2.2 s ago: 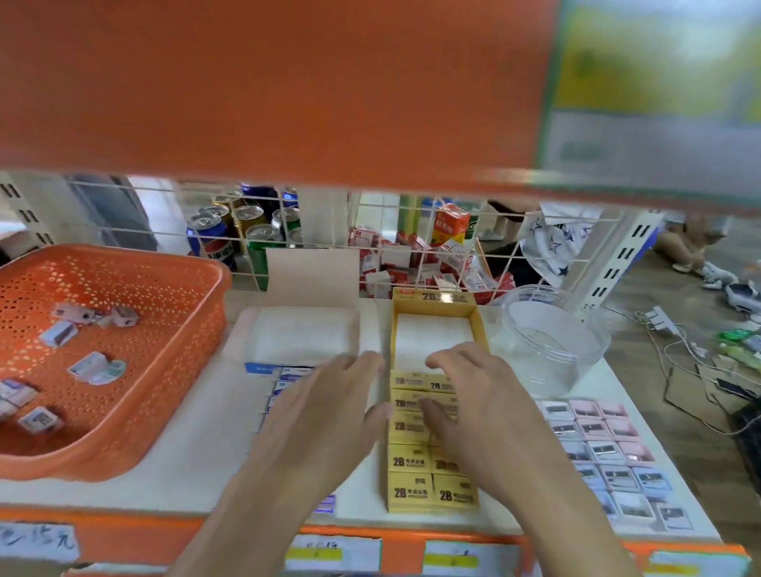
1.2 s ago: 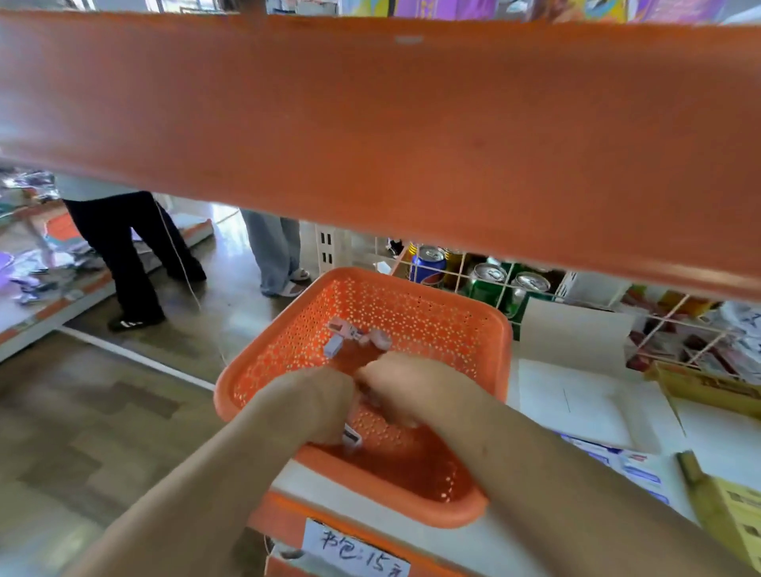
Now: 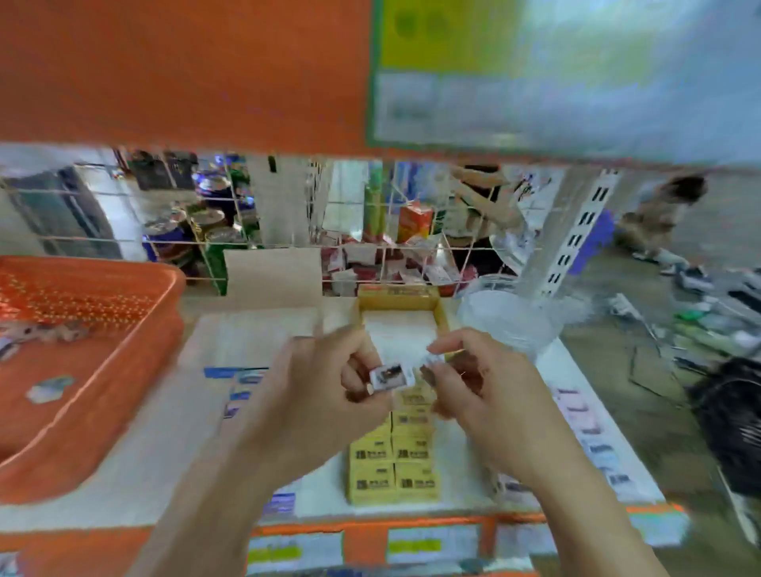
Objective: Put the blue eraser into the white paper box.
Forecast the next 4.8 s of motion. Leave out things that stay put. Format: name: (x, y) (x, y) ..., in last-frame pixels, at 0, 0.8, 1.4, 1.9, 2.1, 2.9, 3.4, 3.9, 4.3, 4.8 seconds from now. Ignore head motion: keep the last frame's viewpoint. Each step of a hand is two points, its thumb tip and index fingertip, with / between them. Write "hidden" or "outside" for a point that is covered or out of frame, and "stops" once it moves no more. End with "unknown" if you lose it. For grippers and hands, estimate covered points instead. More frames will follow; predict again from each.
white pencil sharpener: (389, 377) (506, 382) (500, 386) stops
white pencil sharpener: (433, 362) (548, 382) (525, 385) stops
white pencil sharpener: (82, 331) (82, 331) (82, 331) (82, 331) (82, 331) (82, 331) (82, 331) (77, 328) (78, 336) (80, 348)
left hand: (397, 394)/(378, 377) (504, 383)/(492, 379) (516, 396)/(495, 368) (513, 395)/(489, 385) (514, 376)/(491, 346) (16, 389)/(22, 369) outside outside outside outside
right hand: (430, 361)/(426, 361) (539, 384)/(523, 361) (529, 383)/(513, 377) (526, 388)/(514, 382) (527, 376)/(507, 351) (89, 372)/(79, 328) (13, 400)/(45, 375) (55, 338)/(53, 326) (60, 370)/(63, 360) (19, 409)/(29, 393)

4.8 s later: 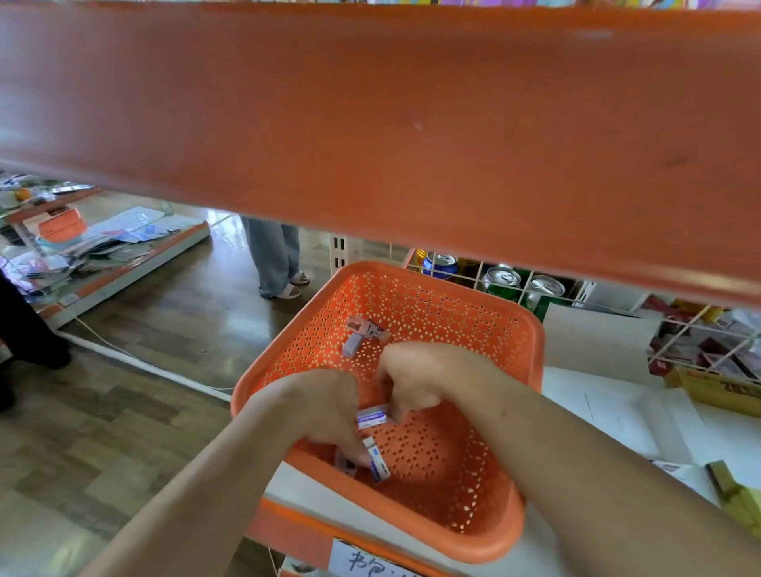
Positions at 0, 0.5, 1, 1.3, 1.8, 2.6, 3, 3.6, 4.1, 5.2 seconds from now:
blue and white eraser: (372, 416) (428, 368) (607, 409) outside outside (746, 492) hidden hidden hidden (716, 490)
blue and white eraser: (376, 459) (394, 464) (458, 439) outside (742, 503) (692, 477) hidden hidden hidden (649, 468)
pale blue pencil sharpener: (345, 462) (345, 462) (345, 462) (345, 462) (345, 462) (345, 462) (345, 462) (363, 452) (436, 386) outside
white pencil sharpener: (407, 367) (422, 385) (426, 381) (426, 381) (426, 381) (426, 381) (426, 381) (448, 368) (474, 355) outside
left hand: (372, 457)/(348, 425) (373, 442)/(371, 444) (431, 431)/(422, 421) (673, 455)/(675, 445) (661, 469)/(651, 449) (642, 457)/(647, 425) (652, 415)/(658, 390) (378, 449)/(366, 422) (453, 388)/(430, 394) outside
right hand: (388, 420)/(389, 405) (423, 373)/(437, 366) (541, 357)/(534, 361) (648, 451)/(659, 417) (714, 490)/(688, 475) (691, 475)/(662, 450) (641, 420)/(615, 384) (436, 393)/(407, 378) (456, 371)/(472, 360) outside

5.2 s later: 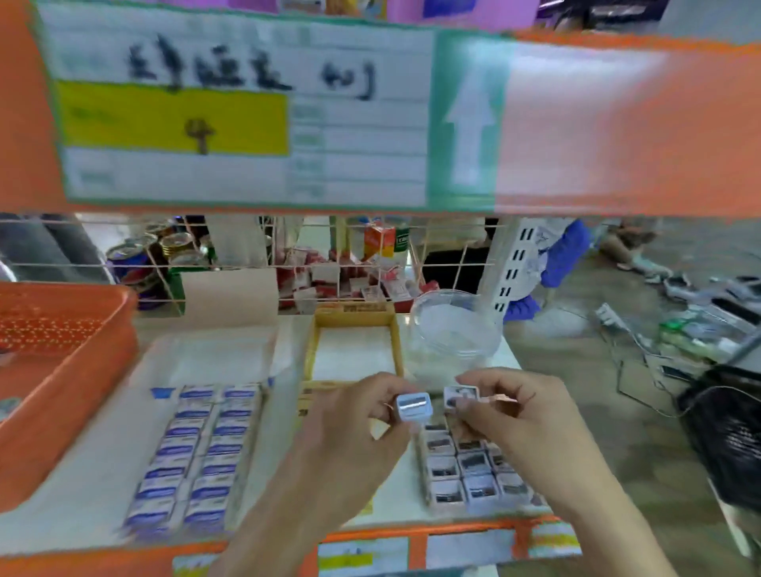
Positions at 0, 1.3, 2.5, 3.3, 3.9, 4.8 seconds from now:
pale blue pencil sharpener: (413, 407) (441, 416) (443, 415) (442, 414) hidden hidden
white pencil sharpener: (460, 396) (468, 414) (471, 414) (468, 411) hidden hidden
pale blue pencil sharpener: outside outside outside outside outside (8, 377)
left hand: (423, 417)/(432, 404) (442, 415)/(443, 410) (470, 411)/(466, 377) (446, 397)/(438, 356) outside outside/(18, 368)
right hand: (453, 405)/(452, 393) (468, 415)/(461, 397) (469, 432)/(494, 434) (466, 414)/(465, 401) (37, 383)/(33, 361) (11, 367)/(31, 361)

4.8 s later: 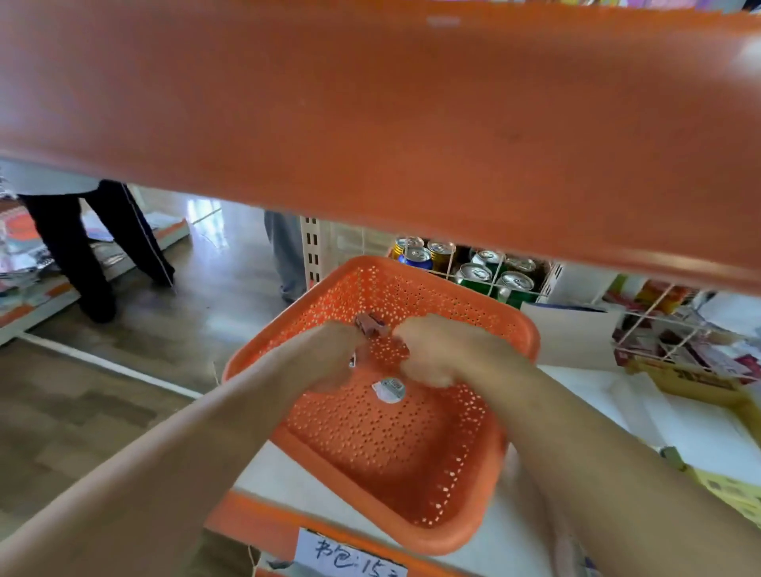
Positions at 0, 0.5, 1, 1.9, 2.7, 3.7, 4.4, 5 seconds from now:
pale blue pencil sharpener: (353, 358) (311, 396) (349, 355) outside outside outside hidden hidden
white pencil sharpener: (372, 326) (361, 339) (389, 345) outside outside outside hidden hidden
left hand: (342, 361)/(364, 353) (318, 385)/(321, 370) (347, 365)/(364, 352) outside outside outside outside (439, 450)/(389, 475)
right hand: (405, 364)/(401, 357) (362, 345)/(367, 341) (392, 350)/(384, 336) outside outside outside outside (439, 394)/(432, 364)

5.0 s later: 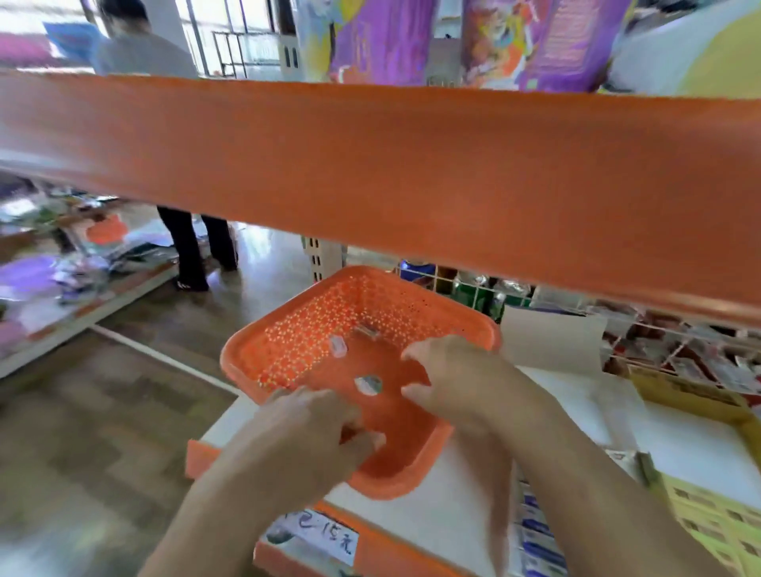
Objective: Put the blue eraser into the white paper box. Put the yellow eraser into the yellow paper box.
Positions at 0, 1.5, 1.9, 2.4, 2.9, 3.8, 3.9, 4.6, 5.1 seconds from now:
pink pencil sharpener: (338, 346) (390, 354) (559, 416) (562, 441) (591, 456) outside outside outside outside
blue and white eraser: (367, 331) (439, 301) (592, 441) (598, 473) (600, 480) stops
left hand: (385, 426)/(336, 442) (407, 373)/(395, 359) (564, 414)/(588, 423) (572, 446)/(592, 419) (599, 463)/(611, 429) outside outside outside (539, 432)/(552, 408)
right hand: (400, 381)/(401, 355) (423, 318)/(430, 313) (575, 440)/(606, 442) (598, 472)/(595, 464) (641, 479)/(627, 453) outside outside outside (636, 466)/(619, 465)

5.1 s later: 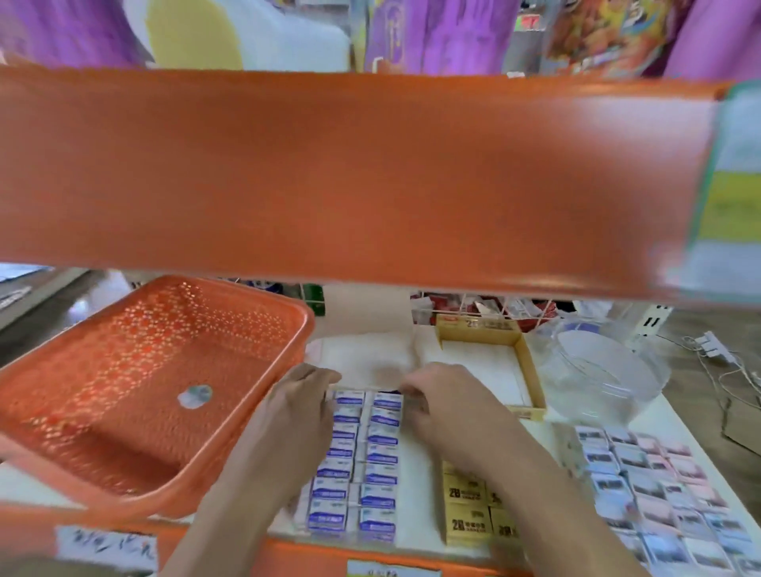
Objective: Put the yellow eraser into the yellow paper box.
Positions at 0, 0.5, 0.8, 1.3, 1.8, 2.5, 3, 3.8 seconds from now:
blue and white eraser: (348, 399) (343, 399) (351, 361) (352, 343) (358, 348) (354, 347) (350, 347) (346, 346)
blue and white eraser: (385, 418) (374, 419) (384, 363) (387, 362) (381, 349) stops
left hand: (329, 391)/(345, 367) (342, 391)/(344, 383) (334, 366)/(341, 347) (336, 344)/(337, 329) (344, 343)/(347, 330) (340, 345)/(343, 336) (339, 350)/(340, 320) (344, 390)/(344, 386)
right hand: (403, 398)/(396, 401) (373, 420)/(384, 413) (384, 368)/(395, 365) (393, 361)/(401, 358) (399, 346)/(389, 345) (404, 343)/(392, 344) (398, 339)/(389, 343) (373, 404)/(376, 398)

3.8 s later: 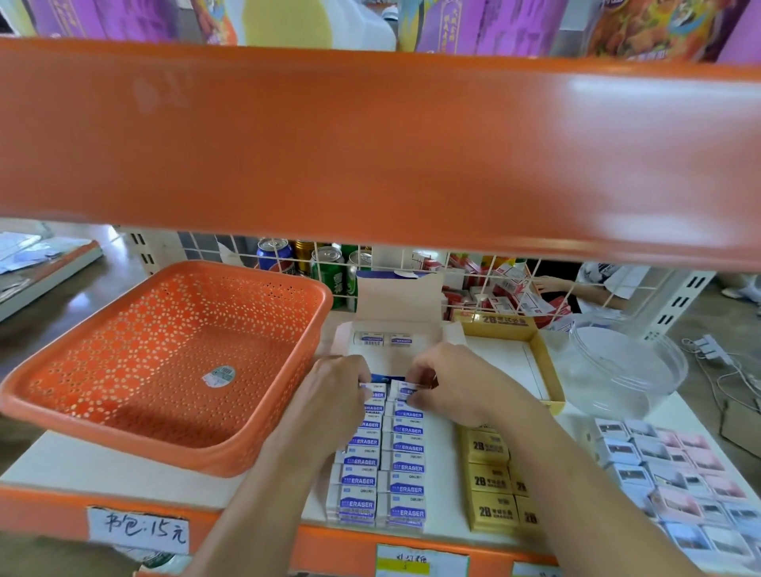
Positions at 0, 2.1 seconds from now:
blue and white eraser: (405, 391) (418, 340)
blue and white eraser: (375, 391) (375, 346)
left hand: (370, 381)/(370, 378) (366, 341)/(364, 319)
right hand: (400, 395)/(402, 390) (440, 333)/(428, 335)

